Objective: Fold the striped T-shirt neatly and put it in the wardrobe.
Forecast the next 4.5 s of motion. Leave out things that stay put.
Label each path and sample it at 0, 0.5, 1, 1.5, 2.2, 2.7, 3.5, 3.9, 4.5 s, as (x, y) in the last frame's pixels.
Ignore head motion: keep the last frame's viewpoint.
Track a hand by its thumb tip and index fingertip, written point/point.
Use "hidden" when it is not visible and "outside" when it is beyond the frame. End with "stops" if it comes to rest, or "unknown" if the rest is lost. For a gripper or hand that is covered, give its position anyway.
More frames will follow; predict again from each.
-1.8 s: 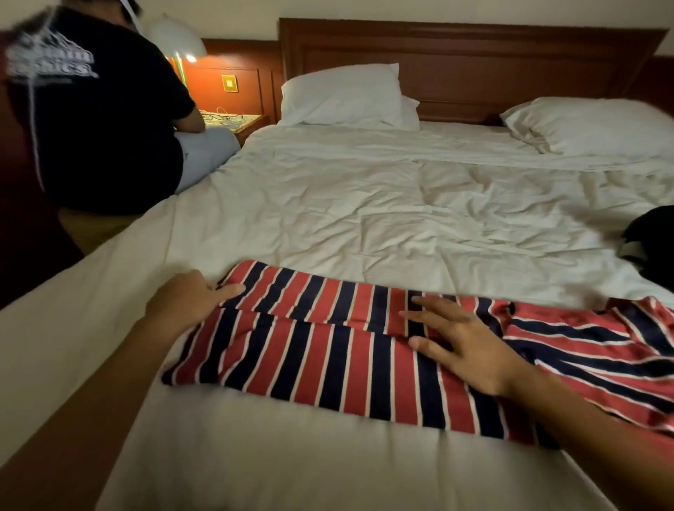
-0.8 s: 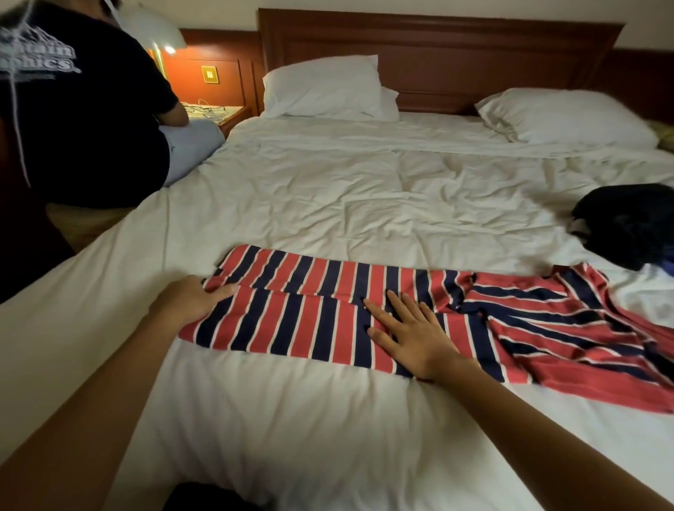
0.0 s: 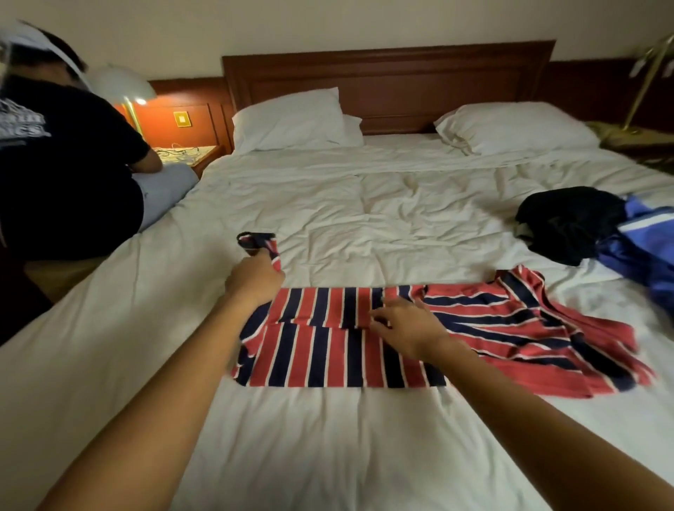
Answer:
red and navy striped polo shirt: (427, 332) (462, 338) (450, 336) (457, 341) (445, 338) (441, 335) (378, 352) (377, 345) (374, 342)
left hand: (277, 270)/(266, 263) (370, 334)/(365, 310) (326, 288)/(315, 286) (349, 289)/(344, 271) (434, 322)/(422, 293) (476, 343)/(461, 308) (331, 298)/(323, 302) (341, 294)/(331, 264) (351, 326)/(336, 302)
right hand: (371, 320)/(368, 309) (429, 318)/(429, 300) (398, 350)/(406, 314) (369, 299)/(372, 278) (541, 313)/(558, 297) (526, 312)/(525, 289) (376, 296)/(376, 274) (391, 313)/(386, 294) (412, 402)/(382, 330)

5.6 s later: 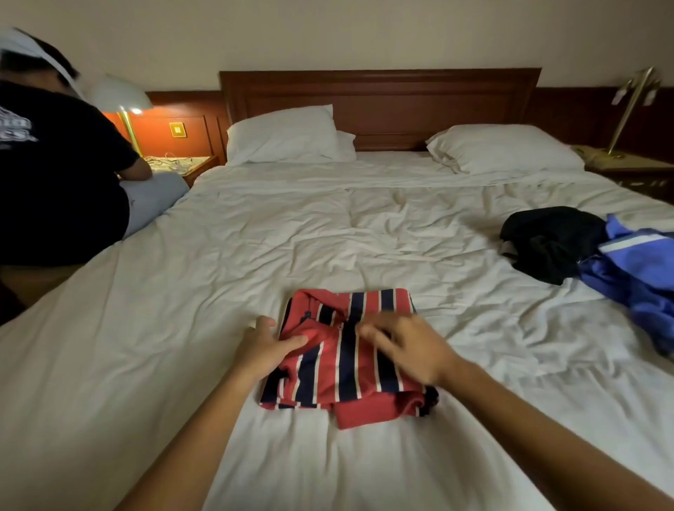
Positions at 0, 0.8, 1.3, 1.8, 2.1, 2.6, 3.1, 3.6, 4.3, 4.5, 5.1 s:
red and navy striped polo shirt: (345, 356) (366, 349) (370, 380) (375, 378) (378, 377) (374, 378) (374, 381) (375, 381) (374, 381) (375, 384) (369, 367)
left hand: (308, 339)/(278, 327) (320, 303)/(290, 277) (311, 361)/(299, 341) (306, 331)/(305, 329) (322, 346)/(313, 350) (294, 321)/(293, 301) (323, 312)/(335, 314) (344, 314)/(338, 301) (342, 305)/(336, 293) (349, 323)/(360, 318) (325, 297)/(323, 279)
right hand: (362, 328)/(355, 331) (425, 326)/(432, 319) (434, 399)/(441, 364) (432, 345)/(440, 321) (423, 344)/(438, 316) (419, 317)/(433, 312) (412, 309)/(424, 308) (418, 301)/(419, 315) (420, 317)/(422, 322) (415, 308)/(414, 310) (391, 283)/(390, 285)

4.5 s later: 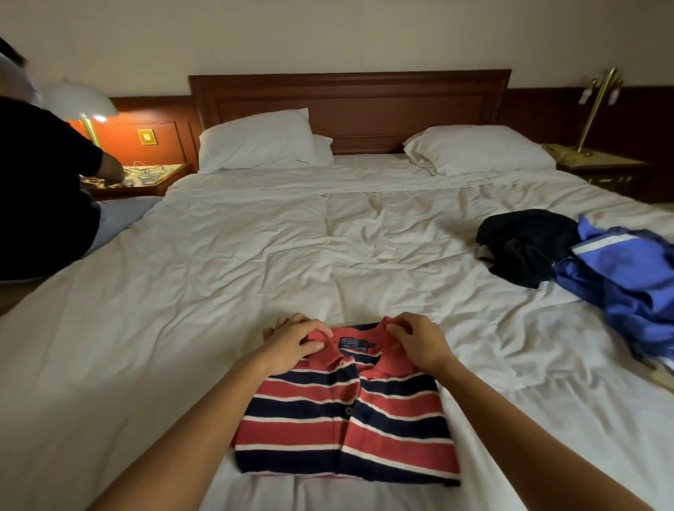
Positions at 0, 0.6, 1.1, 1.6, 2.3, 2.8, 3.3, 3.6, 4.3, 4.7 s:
red and navy striped polo shirt: (350, 408) (343, 391) (344, 399) (345, 398) (342, 404) (346, 401) (343, 410) (322, 287) hidden hidden
left hand: (321, 343)/(333, 336) (294, 318)/(292, 299) (286, 326)/(284, 324) (279, 339)/(269, 339) (319, 367)/(325, 340) (316, 341)/(295, 312) (314, 321)/(302, 339) (276, 242)/(256, 264) unknown
right hand: (390, 324)/(389, 326) (363, 299)/(363, 301) (383, 333)/(384, 326) (383, 335)/(383, 318) (333, 370)/(335, 356) (367, 338)/(389, 310) (362, 318)/(382, 332) (357, 229)/(370, 234) unknown

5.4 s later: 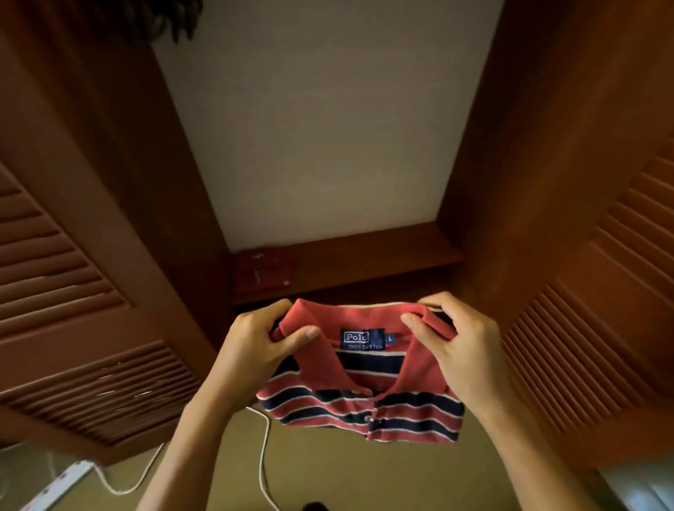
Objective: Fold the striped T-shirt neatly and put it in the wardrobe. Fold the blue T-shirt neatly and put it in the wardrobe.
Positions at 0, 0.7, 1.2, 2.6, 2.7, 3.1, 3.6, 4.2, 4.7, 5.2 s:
red and navy striped polo shirt: (363, 372) (295, 229) (267, 247) (263, 266) (263, 268) (265, 246) (265, 246) hidden hidden hidden
left hand: (317, 325)/(299, 327) (275, 222)/(270, 225) (250, 238)/(244, 245) (258, 267)/(253, 261) (256, 270)/(251, 266) (260, 239)/(261, 239) (342, 192)/(343, 197) (489, 267)/(480, 271) outside unknown
right hand: (408, 316)/(415, 311) (311, 207)/(314, 208) (277, 230)/(279, 232) (271, 263)/(270, 253) (274, 268)/(273, 259) (287, 237)/(284, 240) (393, 206)/(389, 205) (500, 321)/(502, 320) outside unknown

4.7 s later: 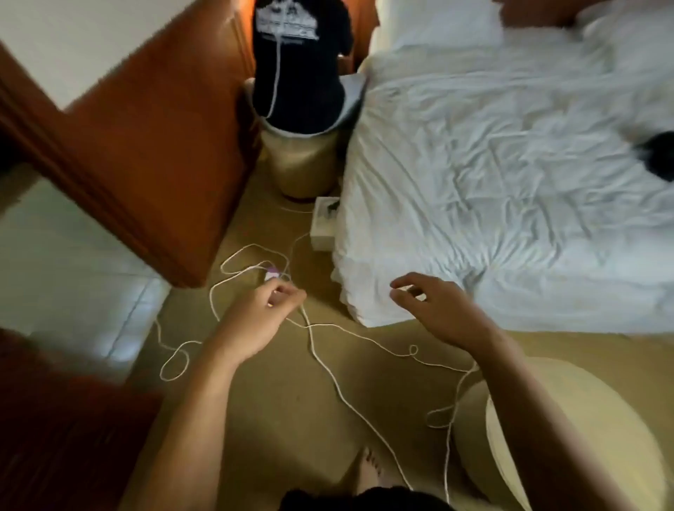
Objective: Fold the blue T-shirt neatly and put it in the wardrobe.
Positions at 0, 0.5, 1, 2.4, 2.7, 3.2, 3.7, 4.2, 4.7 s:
blue T-shirt with white trim: hidden outside outside outside outside outside (673, 65) (544, 200) (537, 197)
left hand: (301, 291)/(300, 297) (482, 180)/(474, 184) (578, 98)/(567, 107) outside outside outside outside (563, 195)/(550, 183) (542, 127)/(543, 125)
right hand: (390, 289)/(386, 287) (567, 217)/(564, 222) (648, 145)/(647, 153) outside outside outside outside (588, 188)/(593, 171) (611, 156)/(613, 157)

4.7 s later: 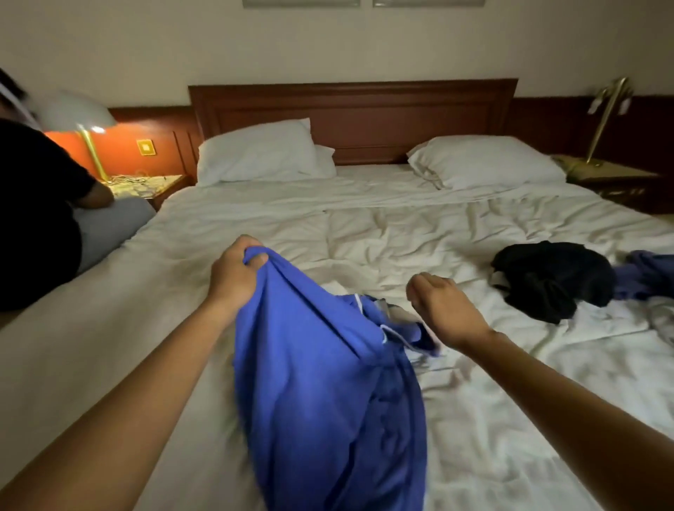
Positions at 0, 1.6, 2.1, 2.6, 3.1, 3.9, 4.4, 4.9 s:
blue T-shirt with white trim: (326, 390) (356, 400) (362, 381) (343, 410) (356, 415) (362, 332) (321, 320) (321, 343)
left hand: (261, 257)/(265, 254) outside/(343, 497) (159, 282)/(170, 283) (136, 296)/(148, 280) (290, 467)/(284, 482) outside (242, 225)/(245, 193) (231, 447)/(245, 398)
right hand: (413, 299)/(417, 302) (516, 337)/(542, 368) (605, 277)/(614, 317) (498, 262)/(505, 225) (508, 474)/(501, 456) outside (393, 213)/(382, 182) (380, 420)/(381, 391)

